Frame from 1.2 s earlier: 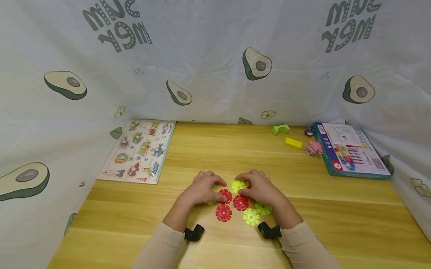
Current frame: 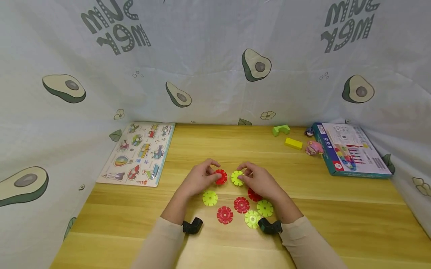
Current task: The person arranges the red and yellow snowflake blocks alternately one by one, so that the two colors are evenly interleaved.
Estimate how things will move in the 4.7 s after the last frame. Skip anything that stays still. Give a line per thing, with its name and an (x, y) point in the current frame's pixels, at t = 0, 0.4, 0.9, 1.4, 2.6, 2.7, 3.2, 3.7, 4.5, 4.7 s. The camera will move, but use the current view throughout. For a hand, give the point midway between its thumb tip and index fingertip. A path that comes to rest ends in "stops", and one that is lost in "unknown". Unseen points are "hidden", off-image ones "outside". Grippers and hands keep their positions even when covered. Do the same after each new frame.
red snowflake block: (220, 177) (194, 158) (191, 158) (196, 159) stops
yellow snowflake block: (238, 178) (220, 164) (209, 157) (207, 158) (211, 160) stops
red snowflake block: (225, 215) (225, 215) (225, 215) (225, 215) (225, 215) (225, 215) (225, 215) (226, 214) (223, 162) (223, 160)
left hand: (228, 172) (203, 155) (198, 156) (202, 159) (213, 160) (216, 161) stops
right hand: (245, 175) (229, 162) (217, 156) (218, 158) (226, 173) (228, 182) (231, 214) (233, 215) (231, 160) (231, 157)

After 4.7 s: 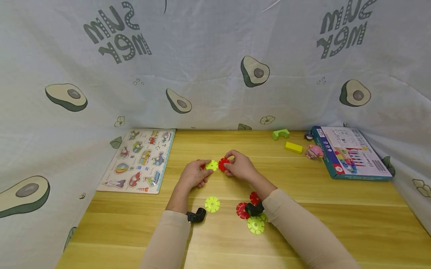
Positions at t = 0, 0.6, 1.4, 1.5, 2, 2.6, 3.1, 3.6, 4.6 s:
yellow snowflake block: (212, 205) (212, 205) (212, 204) (214, 205) (228, 203) (240, 163) (238, 166) stops
left hand: (220, 167) (220, 167) (228, 166) (231, 166) (234, 166) (235, 167) (235, 166) (235, 166) (248, 167)
right hand: (232, 162) (235, 165) (219, 204) (221, 207) (235, 200) (250, 161) (249, 166) (251, 170) (250, 212)

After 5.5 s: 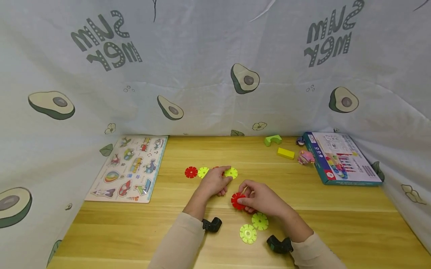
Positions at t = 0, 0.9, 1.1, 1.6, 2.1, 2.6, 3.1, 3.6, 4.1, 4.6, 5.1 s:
red snowflake block: (239, 201) (245, 173) stops
yellow snowflake block: (248, 234) (248, 234) (248, 234) (248, 234) (248, 234) (249, 233) (249, 231) (257, 180) (258, 173) stops
left hand: (240, 173) (240, 173) (240, 173) (248, 175) (257, 175) (255, 174) (255, 174) (255, 174) (255, 175) (256, 174) (262, 175)
right hand: (247, 199) (256, 171) (256, 172) (259, 189) (258, 216) (256, 237) (259, 235) (266, 180) (270, 173) (265, 189) (258, 209)

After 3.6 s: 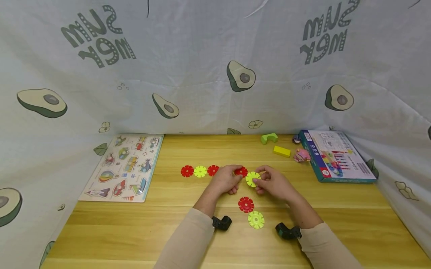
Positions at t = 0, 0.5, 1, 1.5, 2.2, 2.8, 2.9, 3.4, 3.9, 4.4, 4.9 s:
red snowflake block: (246, 205) (246, 205) (246, 205) (247, 205) (272, 179) (268, 172) (268, 173) (265, 173) stops
left hand: (252, 173) (251, 173) (253, 173) (258, 173) (266, 173) (265, 173) (264, 173) (262, 173) (260, 174) (273, 176) (275, 175)
right hand: (262, 178) (266, 171) (261, 187) (254, 207) (283, 176) (282, 173) (282, 173) (278, 174) (276, 174) (271, 203) (266, 224)

